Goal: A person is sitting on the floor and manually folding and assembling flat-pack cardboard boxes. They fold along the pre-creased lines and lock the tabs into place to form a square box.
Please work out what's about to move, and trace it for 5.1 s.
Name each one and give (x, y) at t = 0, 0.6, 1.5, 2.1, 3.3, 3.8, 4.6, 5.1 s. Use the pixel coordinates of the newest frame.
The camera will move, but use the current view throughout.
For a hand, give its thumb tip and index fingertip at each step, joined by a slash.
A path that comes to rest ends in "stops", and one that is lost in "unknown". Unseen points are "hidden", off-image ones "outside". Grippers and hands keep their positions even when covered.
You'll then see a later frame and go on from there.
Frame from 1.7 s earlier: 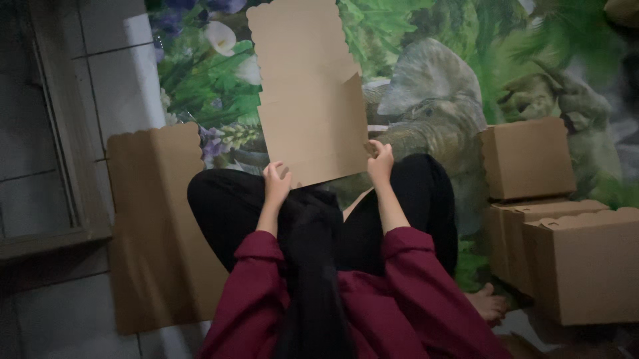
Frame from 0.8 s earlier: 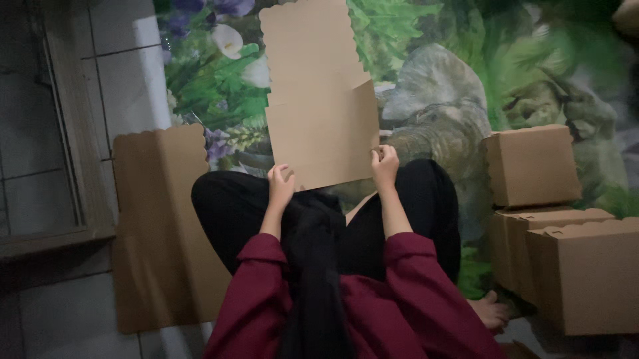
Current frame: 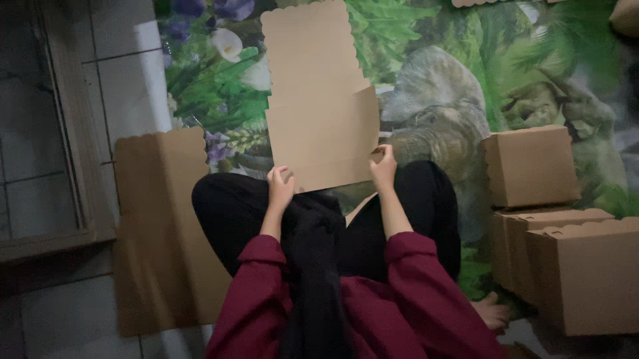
left hand: (292, 179)/(286, 168) (295, 179)/(287, 168) (291, 179)/(277, 164) (304, 180)/(300, 177) (307, 183)/(301, 184) (299, 176)/(295, 178) (330, 204)/(326, 176) (334, 206)/(335, 179)
right hand: (370, 162)/(376, 150) (363, 183)/(368, 157) (348, 187)/(352, 154) (311, 193)/(307, 181) (317, 200)/(307, 193) (342, 183)/(340, 162) (341, 172)/(354, 167) (345, 171)/(358, 165)

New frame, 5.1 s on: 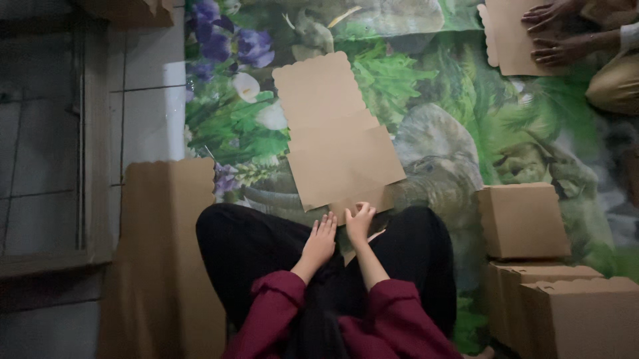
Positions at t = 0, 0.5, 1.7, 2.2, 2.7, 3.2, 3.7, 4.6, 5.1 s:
left hand: (333, 244)/(335, 217) (333, 241)/(333, 213) (325, 236)/(329, 218) (327, 236)/(329, 220) (327, 241)/(331, 228) (328, 241)/(331, 225) (324, 238)/(323, 222) (295, 207)/(305, 215) (304, 213)/(317, 219)
right hand: (346, 210)/(358, 205) (342, 215)/(352, 211) (336, 225)/(321, 210) (336, 219)/(324, 202) (333, 224)/(322, 205) (335, 240)/(326, 215) (383, 203)/(398, 190) (378, 205)/(395, 188) (352, 210)/(340, 202)

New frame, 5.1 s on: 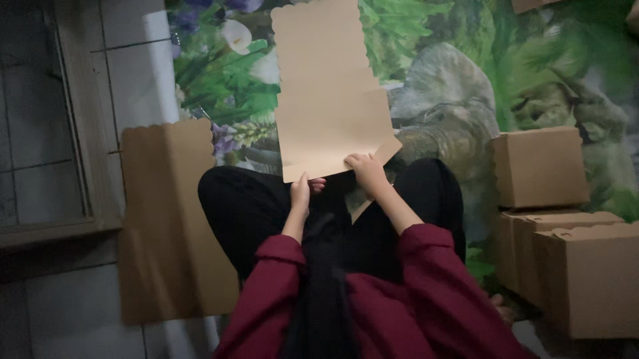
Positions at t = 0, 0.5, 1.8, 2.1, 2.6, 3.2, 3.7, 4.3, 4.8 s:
flat brown cardboard box blank with scalloped edges: (329, 90) (327, 83) (326, 80) (329, 82) (330, 83) (329, 85) (324, 91) (317, 112) (322, 109)
left hand: (307, 174)/(321, 179) (334, 170)/(333, 149) (327, 176)/(343, 152) (336, 172)/(341, 162) (317, 173)/(323, 156) (295, 159)/(282, 139) (327, 190)/(321, 185) (295, 191)/(297, 182) (302, 185)/(304, 178)
right hand: (357, 167)/(344, 160) (350, 155)/(349, 154) (378, 133)/(381, 134) (346, 160)/(340, 141) (368, 158)/(363, 138) (372, 171)/(369, 146) (323, 159)/(357, 156) (398, 144)/(418, 126) (362, 164)/(359, 142)

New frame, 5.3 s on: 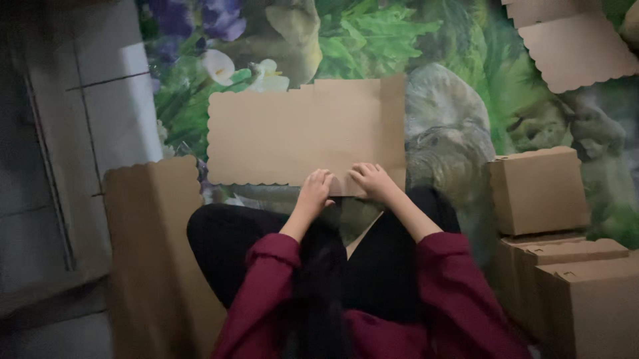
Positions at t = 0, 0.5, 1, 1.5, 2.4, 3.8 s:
flat brown cardboard box blank with scalloped edges: (310, 138) (310, 130) (311, 127) (314, 123) (312, 124) (320, 124)
left hand: (330, 203)/(332, 175) (326, 168)/(328, 172) (345, 160)/(341, 163) (347, 187)/(353, 160) (341, 179)/(337, 159) (290, 169)/(293, 164)
right hand: (358, 198)/(350, 171) (381, 175)/(373, 171) (375, 157)/(382, 156) (373, 159)/(389, 150) (370, 193)/(367, 165) (376, 183)/(382, 155)

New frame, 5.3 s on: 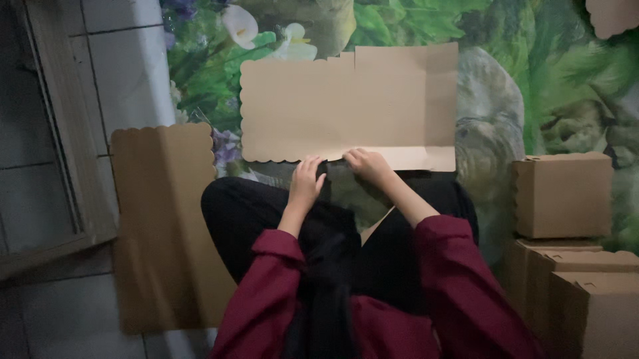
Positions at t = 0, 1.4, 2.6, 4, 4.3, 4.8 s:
flat brown cardboard box blank with scalloped edges: (349, 108) (355, 116) (355, 122) (380, 115) stops
left hand: (324, 175)/(322, 159) (331, 175)/(342, 155) (243, 183)/(247, 179) (316, 158)/(319, 158) (315, 157)/(312, 153) (302, 163)/(291, 161)
right hand: (348, 165)/(347, 157) (359, 168)/(349, 154) (329, 167)/(321, 153) (345, 173)/(345, 160) (347, 153)/(351, 150) (347, 152)/(357, 147)

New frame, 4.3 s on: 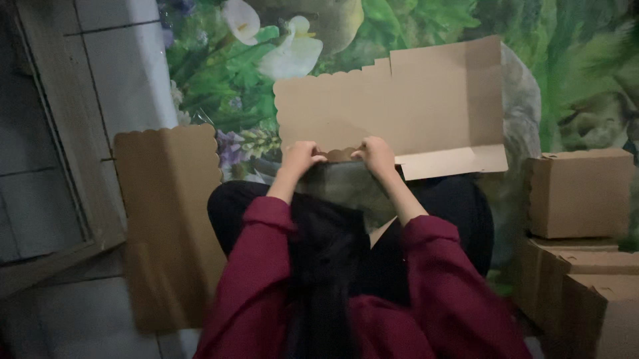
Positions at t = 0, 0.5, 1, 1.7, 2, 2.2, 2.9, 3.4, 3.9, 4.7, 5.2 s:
flat brown cardboard box blank with scalloped edges: (389, 111) (389, 110) (389, 110) (394, 110) (390, 111) (390, 112) (412, 128) (369, 109) (359, 89) (359, 81) (361, 72)
left hand: (322, 157)/(318, 153) (308, 162)/(297, 160) (349, 187)/(347, 153) (336, 175)/(313, 149) (322, 169)/(295, 152) (313, 169)/(294, 151) (338, 213)/(336, 211) (362, 243)/(363, 213) (337, 182)/(340, 176) (346, 177)/(347, 173) (339, 160)/(348, 163)
right hand: (355, 152)/(359, 150) (355, 151)/(366, 146) (352, 152)/(367, 144) (351, 151)/(365, 144) (362, 152)/(370, 144) (347, 201)/(343, 187) (345, 195)/(368, 191) (366, 189)/(374, 168) (397, 167)/(400, 152) (372, 180)/(367, 180) (382, 174)/(379, 171)

